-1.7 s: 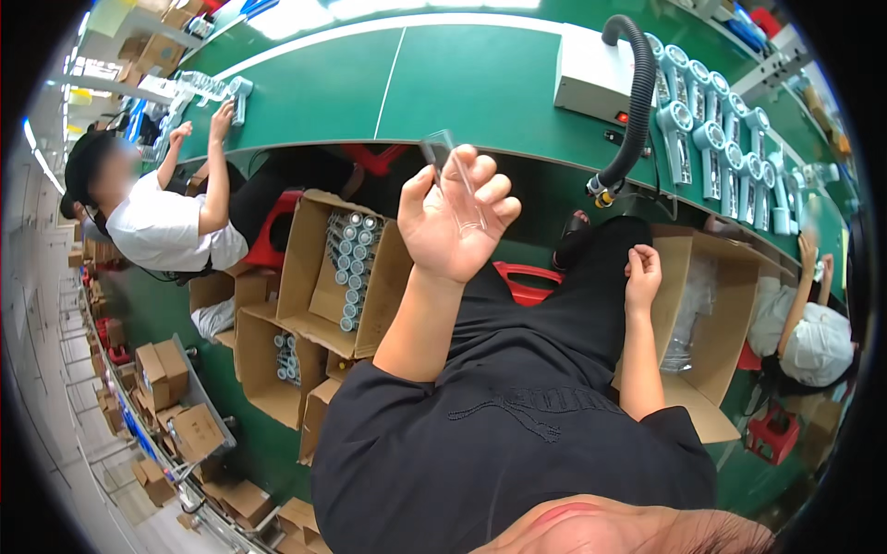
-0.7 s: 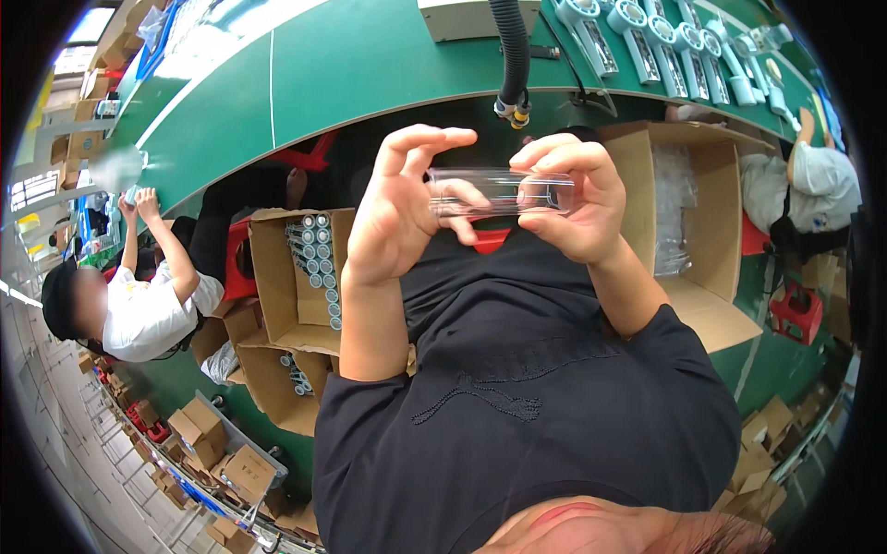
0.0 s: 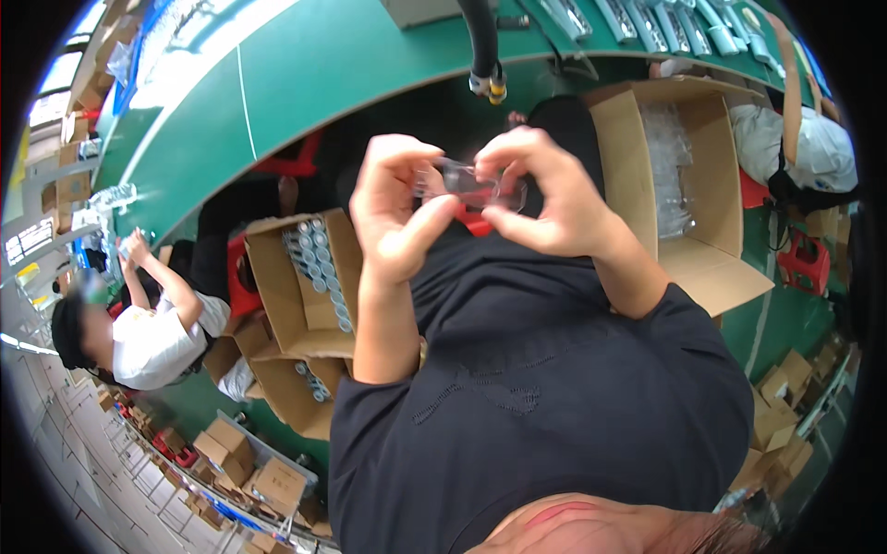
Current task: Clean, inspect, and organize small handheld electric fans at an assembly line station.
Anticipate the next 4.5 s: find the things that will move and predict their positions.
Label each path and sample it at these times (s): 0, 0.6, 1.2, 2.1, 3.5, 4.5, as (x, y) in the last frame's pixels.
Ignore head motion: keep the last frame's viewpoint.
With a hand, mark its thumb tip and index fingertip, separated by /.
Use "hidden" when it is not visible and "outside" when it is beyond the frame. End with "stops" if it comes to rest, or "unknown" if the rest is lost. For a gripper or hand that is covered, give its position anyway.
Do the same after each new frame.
clear plastic handle cover: (468, 186) (469, 116) (480, 114) (491, 118) (357, 233) (431, 235)
left hand: (457, 204)/(435, 145) (407, 223)/(393, 207) (413, 199)/(413, 190) (430, 191)/(434, 188) (318, 233)/(327, 210) (414, 248)/(406, 211)
right hand: (496, 211)/(482, 163) (458, 131)/(460, 114) (469, 107)/(460, 104) (483, 110)/(483, 108) (413, 291)/(367, 207) (439, 262)/(432, 214)

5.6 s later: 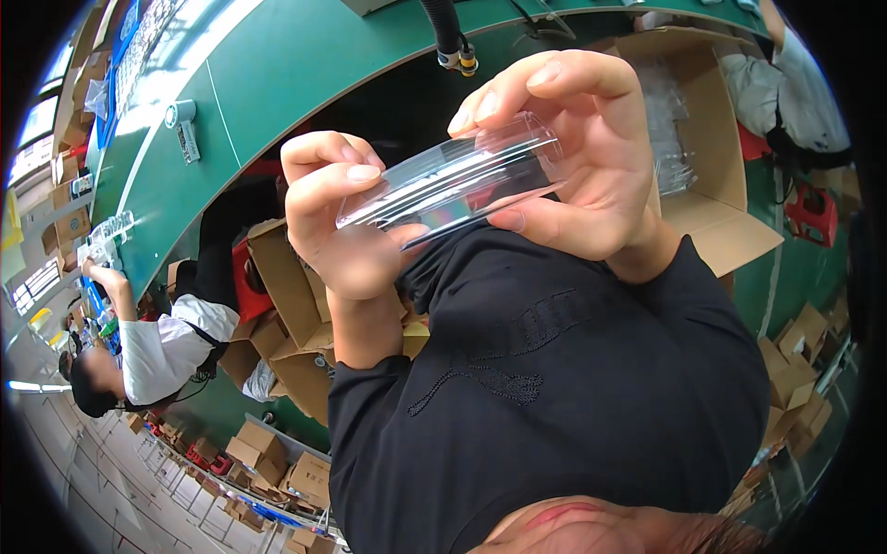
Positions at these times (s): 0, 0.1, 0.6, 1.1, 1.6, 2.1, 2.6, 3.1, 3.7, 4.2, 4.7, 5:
clear plastic handle cover: (450, 183) (455, 182) (481, 157) (573, 142) (679, 158) (749, 188) (729, 31) (682, 71) (509, 217) (467, 177) (518, 175) hidden
light blue handheld fan: (183, 127) (183, 127) (183, 127) (183, 127) (183, 127) (183, 127) (183, 127) (183, 127) (183, 127) (183, 127) (191, 121) (225, 131)
left hand: (438, 239)/(365, 171) (438, 241)/(367, 165) (584, 453)/(523, 450) (326, 537)/(314, 525) (309, 198)/(311, 185) (355, 206)/(357, 195) (338, 198)/(347, 201) (385, 189)/(372, 169) (485, 267)/(283, 170) (437, 194)/(402, 127) (203, 115)/(182, 117) (216, 132)/(216, 108)
right hand: (500, 211)/(541, 74) (504, 216)/(550, 79) (519, 194)/(543, 83) (595, 157)/(618, 117) (685, 166)/(704, 163) (732, 200)/(750, 209) (723, 96)/(794, 80) (678, 223)/(753, 78) (547, 251)/(627, 207) (512, 195)/(482, 153) (513, 187)/(500, 165) (496, 89)/(483, 81)

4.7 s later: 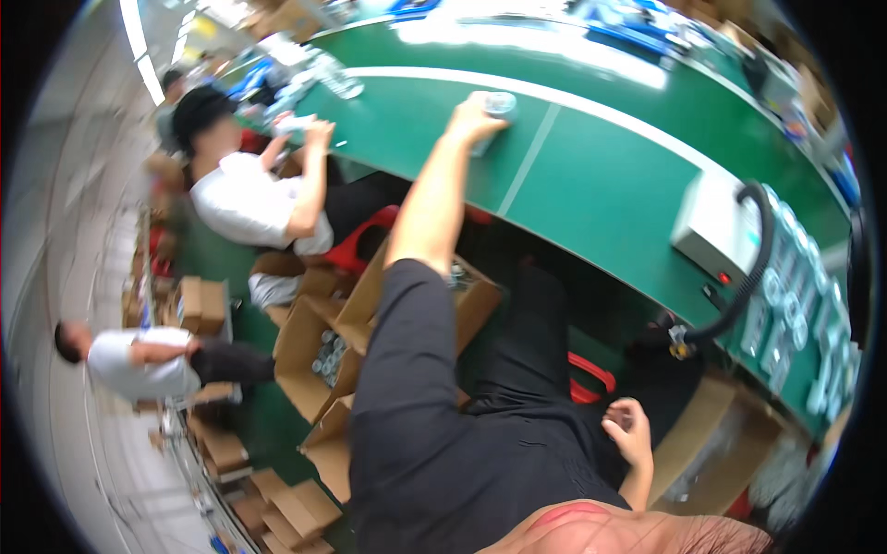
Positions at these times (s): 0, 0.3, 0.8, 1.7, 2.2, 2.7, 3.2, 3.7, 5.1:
clear plastic handle cover: (619, 420) hidden hidden (683, 394) (633, 321) (657, 340) (664, 393) (615, 313) (533, 441)
light blue handheld fan: (491, 116) (523, 179) (550, 363) (632, 334) (598, 327) (601, 327) (636, 337) (539, 328) (532, 443)
left hand: (505, 128)/(486, 102) (522, 174)/(537, 156) (542, 332)/(568, 337) (645, 315)/(646, 315) (584, 293)/(602, 298) (606, 330)/(606, 298) (642, 353)/(650, 327) (551, 331)/(543, 293) (568, 425)/(589, 429)
right hand: (609, 423)/(617, 403) (661, 353)/(659, 338) (622, 295)/(610, 292) (698, 401)/(693, 388) (650, 325)/(641, 323) (674, 346)/(668, 338) (679, 393)/(690, 384) (621, 328)/(635, 313) (593, 494)/(587, 478)

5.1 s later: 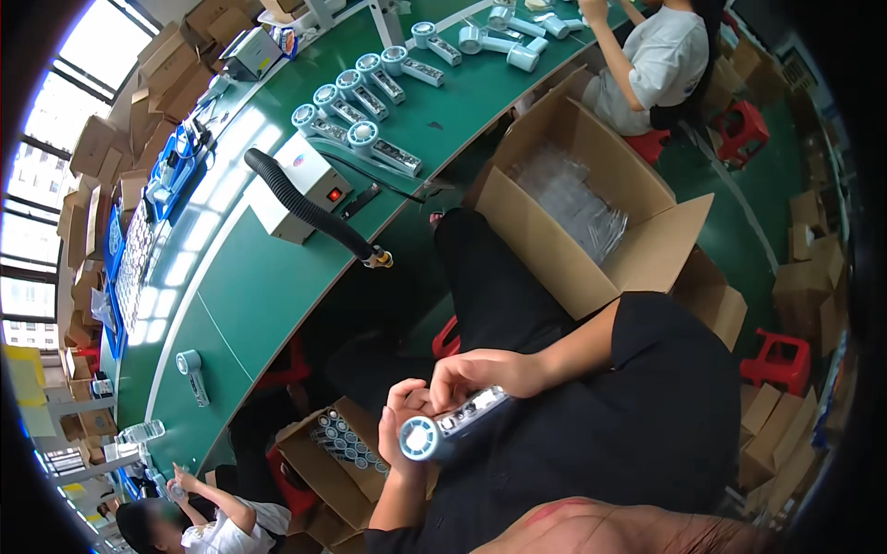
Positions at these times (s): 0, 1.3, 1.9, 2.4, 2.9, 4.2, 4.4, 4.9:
clear plastic handle cover: (470, 410) (480, 139) (430, 123) stops
light blue handheld fan: (446, 424) (458, 130) (412, 116) stops
clear plastic handle cover: hidden hidden hidden (479, 25) (459, 29) (650, 296) hidden hidden
left hand: (389, 409)/(419, 380) (277, 322)/(275, 318) (268, 329)/(266, 329) (266, 330)/(264, 330) (265, 340)/(264, 341) (246, 324)/(243, 323) (254, 326)/(246, 324) (275, 339)/(266, 333)
right hand: (460, 405)/(448, 403) (466, 155)/(465, 141) (439, 137)/(440, 128) (476, 32)/(489, 32) (477, 36)/(484, 39) (649, 290)/(646, 304) (646, 277)/(648, 285) (639, 80)/(638, 73)

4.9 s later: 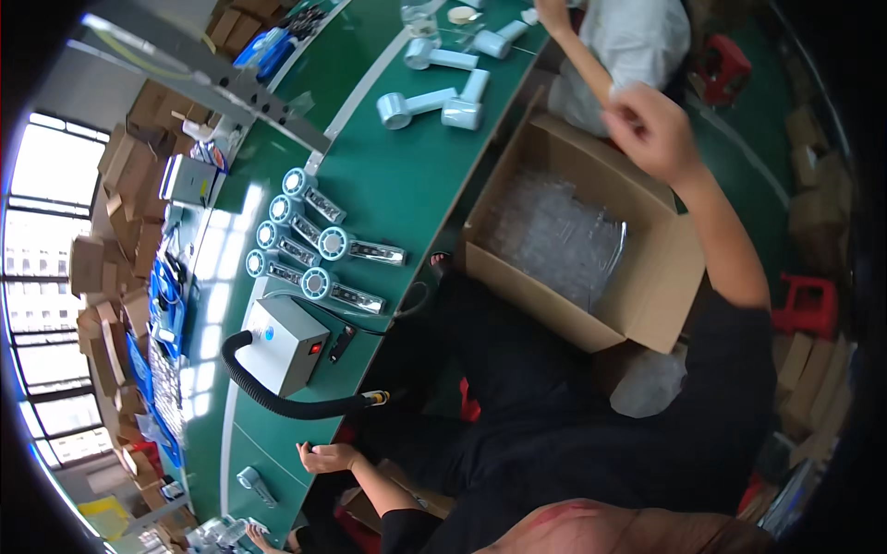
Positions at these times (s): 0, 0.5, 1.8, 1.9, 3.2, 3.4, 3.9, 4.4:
clear plastic handle cover: hidden (468, 18) (694, 318) (685, 323) hidden hidden hidden hidden
light blue handheld fan: (466, 102) (466, 102) (466, 102) (466, 102) (430, 400) (416, 385) (413, 421) (375, 517)
clear plastic handle cover: hidden hidden hidden hidden hidden (581, 235) (445, 344) hidden
left hand: (314, 447)/(305, 443) (320, 442)/(311, 439) (458, 144)/(424, 139) (454, 111)/(412, 115) (411, 394)/(416, 381) (407, 371)/(398, 365) (379, 419)/(388, 393) (355, 516)/(348, 490)
right hand: (619, 114)/(617, 107) (496, 41)/(470, 24) (704, 297)/(719, 292) (691, 303)/(705, 298) (539, 261)/(546, 259) (571, 227)/(562, 228) (427, 329)/(425, 323) (403, 349)/(405, 349)

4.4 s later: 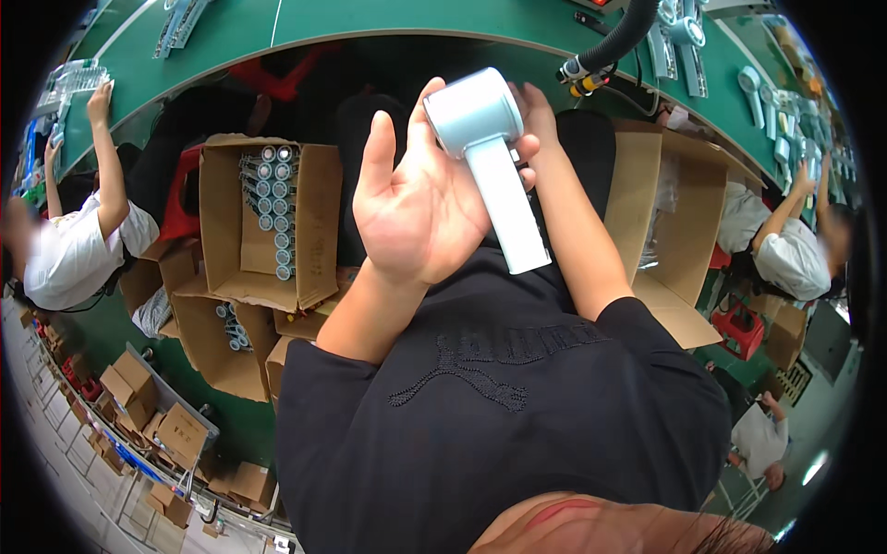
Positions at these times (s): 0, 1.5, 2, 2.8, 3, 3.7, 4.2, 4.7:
light blue handheld fan: (489, 155) (480, 171) (548, 215) (607, 312) (646, 323) (666, 176) (718, 124) (708, 59)
clear plastic handle cover: hidden (530, 187) (575, 234) (609, 308) (639, 318) (676, 198) (720, 148) (711, 76)
left hand: (372, 121)/(452, 77) (392, 219)/(333, 121) (503, 231)/(500, 179) (540, 237)/(554, 244) (597, 285)/(593, 261) (546, 104)/(550, 100) outside outside
right hand: (526, 90)/(519, 92) (546, 163)/(523, 162) (542, 193)/(514, 216) (634, 286)/(602, 294) (665, 321)/(638, 320) (662, 211)/(647, 186) (711, 146)/(718, 137) (688, 71)/(698, 70)

